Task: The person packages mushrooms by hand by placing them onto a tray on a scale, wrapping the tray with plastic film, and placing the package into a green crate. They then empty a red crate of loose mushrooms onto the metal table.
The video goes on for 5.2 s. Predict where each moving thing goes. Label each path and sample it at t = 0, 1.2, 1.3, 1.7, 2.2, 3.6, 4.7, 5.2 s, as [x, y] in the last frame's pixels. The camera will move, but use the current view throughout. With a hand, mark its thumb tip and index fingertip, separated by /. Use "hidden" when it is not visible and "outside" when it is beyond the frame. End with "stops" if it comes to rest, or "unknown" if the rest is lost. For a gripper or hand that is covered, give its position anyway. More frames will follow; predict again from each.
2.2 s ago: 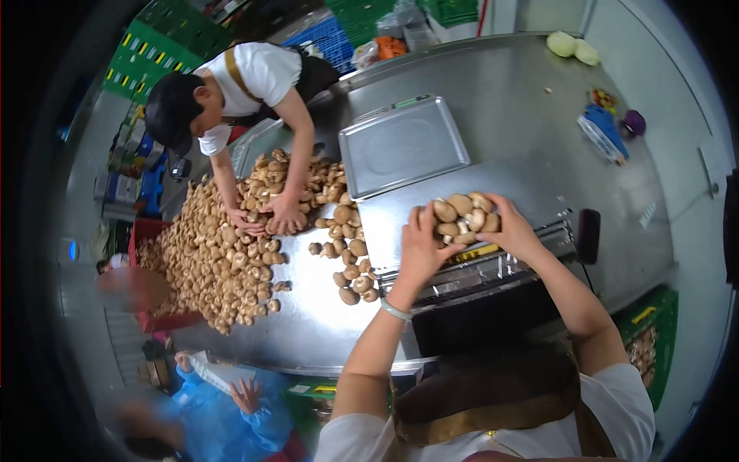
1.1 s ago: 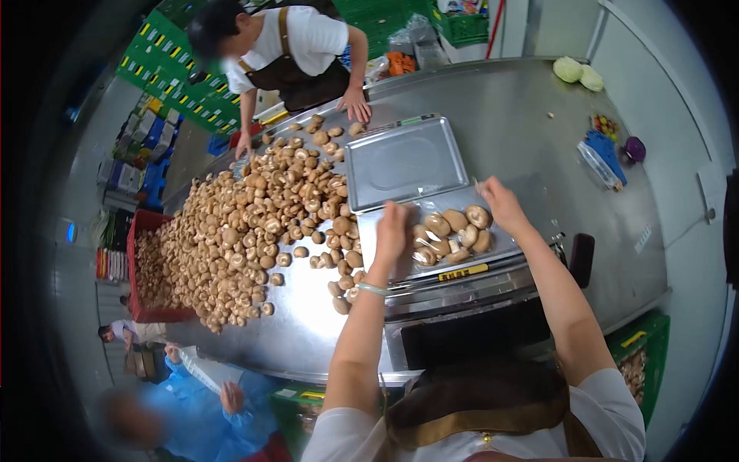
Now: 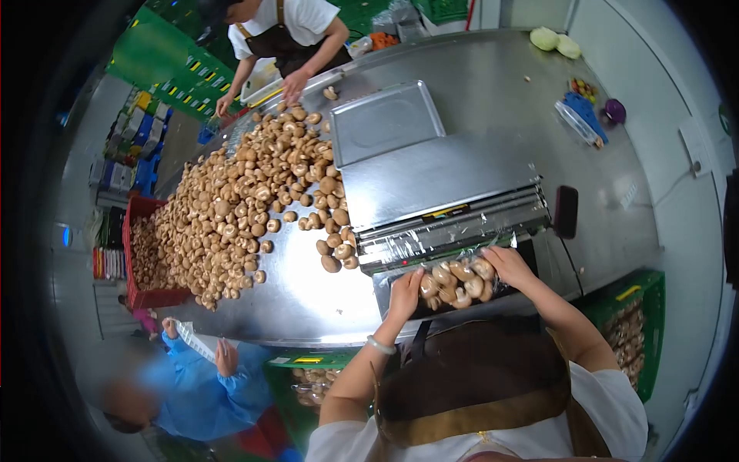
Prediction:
clear tray of mushrooms: [457, 283] [508, 362] [503, 381] [447, 339] [326, 409] hidden hidden hidden
clear plastic wrapping film: [454, 263] [445, 235] stops
left hand: [421, 271]/[420, 281] [504, 338]/[511, 316] [506, 366]/[526, 339] [406, 348]/[418, 333] [323, 411]/[323, 411] [301, 189]/[298, 187] [322, 126]/[320, 126] [361, 126]/[348, 105]
right hand: [486, 251]/[490, 260] [492, 340]/[484, 343] [487, 344]/[482, 348] [455, 344]/[445, 303] [341, 391]/[327, 378] [402, 165]/[397, 159] [415, 129]/[414, 122] [385, 121]/[387, 91]

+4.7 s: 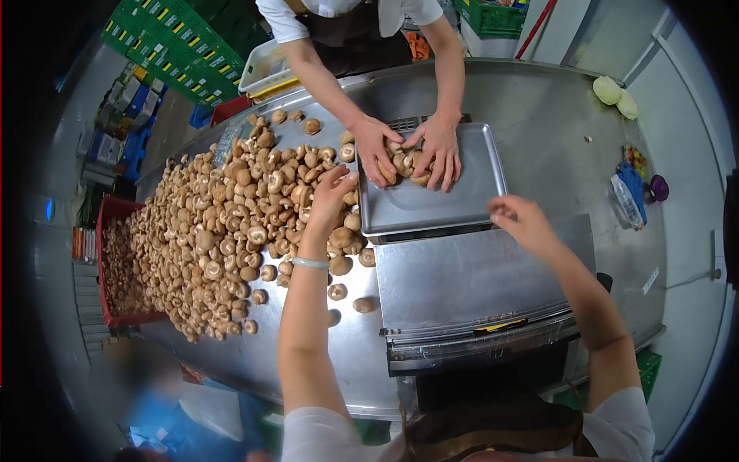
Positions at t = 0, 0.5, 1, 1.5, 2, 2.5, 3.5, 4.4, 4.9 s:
clear tray of mushrooms: [408, 163] [419, 159] [493, 292] [497, 292] [498, 295] [498, 295] [498, 295] [496, 388] [493, 395]
clear plastic wrapping film: [485, 350] [485, 350] [485, 350] [485, 350] [485, 350] [492, 342] [489, 267] [489, 341] [489, 341]
left hand: [353, 175]/[346, 168] [408, 184]/[388, 142] [475, 324]/[454, 270] [501, 322]/[497, 271] [430, 305]/[425, 285] [411, 354]/[400, 351] [462, 274]/[459, 266] [464, 381]/[452, 383] [441, 394]/[433, 393]
right hand: [494, 221]/[491, 206] [440, 180]/[448, 135] [516, 311]/[525, 261] [505, 308]/[514, 272] [553, 305]/[558, 280] [572, 338]/[580, 323] [531, 255]/[529, 255] [532, 371]/[534, 366] [546, 377]/[549, 372]

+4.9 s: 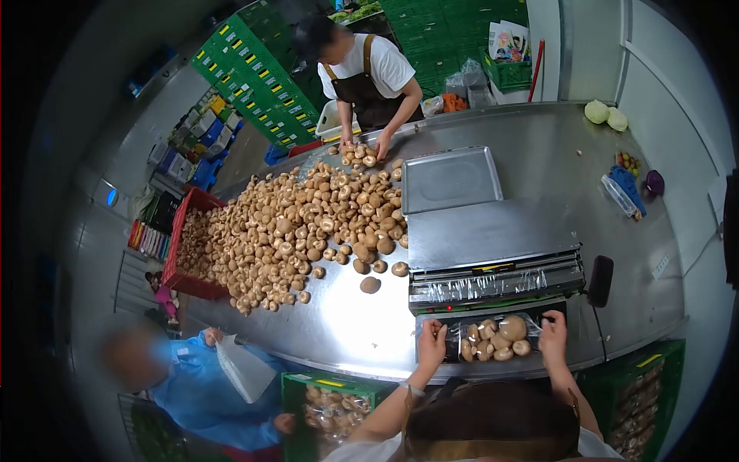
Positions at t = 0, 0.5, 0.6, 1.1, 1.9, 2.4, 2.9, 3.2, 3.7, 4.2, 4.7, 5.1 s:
clear tray of mushrooms: [494, 338] [512, 361] [519, 368] [488, 398] [322, 450] [326, 439] hidden hidden hidden hidden hidden hidden
clear tray of mushrooms: [360, 155] [360, 155] [360, 155] [360, 155] [360, 155] [360, 155] [360, 155] [360, 155] [435, 162] [481, 209] [491, 226] [491, 228]
left hand: [447, 327]/[440, 326] [496, 338]/[510, 319] [506, 344]/[516, 324] [499, 387]/[519, 379] [309, 447]/[308, 448] [314, 434]/[313, 440] [322, 288]/[318, 283] [387, 174]/[392, 180] [417, 163]/[405, 164] [454, 219]/[442, 210] [486, 258]/[485, 215] [466, 246]/[457, 219]
right hand: [542, 324]/[545, 319] [542, 358]/[538, 356] [525, 364]/[520, 362] [505, 382]/[501, 365] [371, 405]/[361, 395] [385, 399]/[382, 393] [447, 329]/[446, 321] [484, 199]/[484, 192] [450, 167]/[454, 154] [505, 225]/[506, 206] [499, 253]/[497, 212] [516, 249]/[518, 212]

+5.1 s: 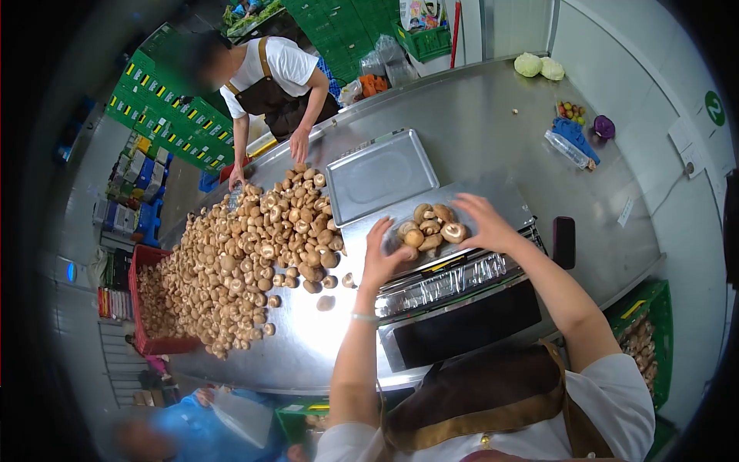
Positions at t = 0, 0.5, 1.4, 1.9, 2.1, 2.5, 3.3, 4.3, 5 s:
clear tray of mushrooms: [430, 230] [428, 233] [428, 237] [428, 237] [428, 237] [437, 268] [460, 333] [492, 345] [429, 436]
clear plastic wrapping film: [450, 284] [450, 284] [447, 286] [427, 244] [424, 223] [434, 260] [455, 311] [438, 285] [438, 285]
left hand: [408, 254]/[391, 226] [391, 243]/[376, 234] [393, 297]/[383, 304] [341, 243]/[348, 250] [386, 217]/[382, 218] [401, 253]/[404, 256] [417, 320]/[416, 329] [465, 336]/[473, 318] [436, 430]/[449, 406]
right hand: [463, 245]/[458, 205] [454, 230]/[460, 213] [492, 263]/[498, 262] [507, 204]/[504, 207] [446, 194]/[448, 193] [449, 234]/[455, 230] [479, 297]/[487, 302] [523, 337]/[520, 334] [451, 436]/[436, 401]

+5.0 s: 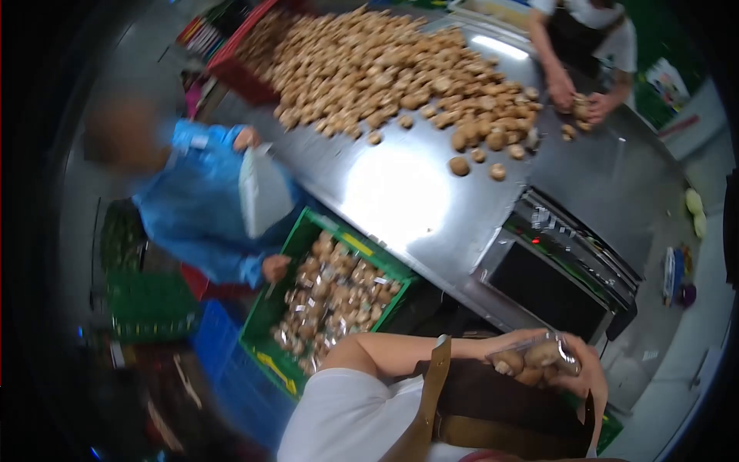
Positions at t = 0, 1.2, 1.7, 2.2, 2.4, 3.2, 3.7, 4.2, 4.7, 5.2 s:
clear tray of mushrooms: [533, 359] [307, 338] hidden hidden hidden hidden hidden hidden hidden hidden
clear tray of mushrooms: [580, 114] [580, 114] [580, 114] [580, 114] [578, 112] [608, 200] [618, 205] [618, 205] [614, 217] [641, 252]
clear plastic wrapping film: [574, 240] [574, 240] [574, 240] [574, 240] [574, 240] [574, 240] [580, 249] [625, 226] [590, 213] [607, 248]
left hand: [541, 357]/[563, 342] [327, 317]/[305, 316] [521, 128]/[520, 130] [558, 89]/[550, 90] [565, 98]/[555, 93] [589, 196]/[588, 175] [542, 206]/[535, 200] [597, 161]/[594, 170] [591, 187]/[589, 187] [611, 215]/[599, 224]
right hand: [557, 372]/[564, 329] [456, 316]/[458, 304] [575, 268]/[574, 255] [614, 141]/[615, 143] [591, 116]/[601, 119] [617, 217]/[628, 211] [630, 277]/[635, 280] [674, 257]/[670, 263] [621, 208]/[619, 212] [645, 249]/[637, 259]

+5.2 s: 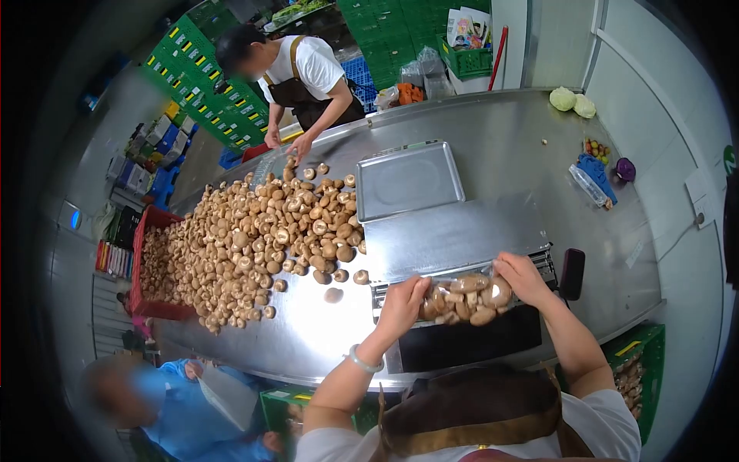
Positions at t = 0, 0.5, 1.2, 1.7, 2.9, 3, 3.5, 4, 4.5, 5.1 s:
clear tray of mushrooms: [465, 298] [466, 342] [491, 360] [484, 438] outside outside hidden hidden hidden hidden
clear tray of mushrooms: hidden hidden hidden [381, 174] [381, 174] [381, 174] [381, 174] [381, 174] [385, 172] [441, 227]
left hand: [426, 279]/[426, 290] [430, 328]/[424, 329] [463, 341]/[470, 326] [477, 430]/[497, 409] outside outside [300, 445]/[296, 450] [322, 287]/[323, 281] [363, 171]/[359, 172] [413, 230]/[408, 219]
right hand: [494, 263]/[499, 273] [498, 318]/[504, 319] [518, 356]/[518, 353] [471, 409]/[474, 410] [345, 438]/[340, 435] [348, 437]/[344, 433] [368, 413]/[368, 409] [425, 344]/[422, 336] [415, 171]/[419, 156] [467, 237]/[467, 212]

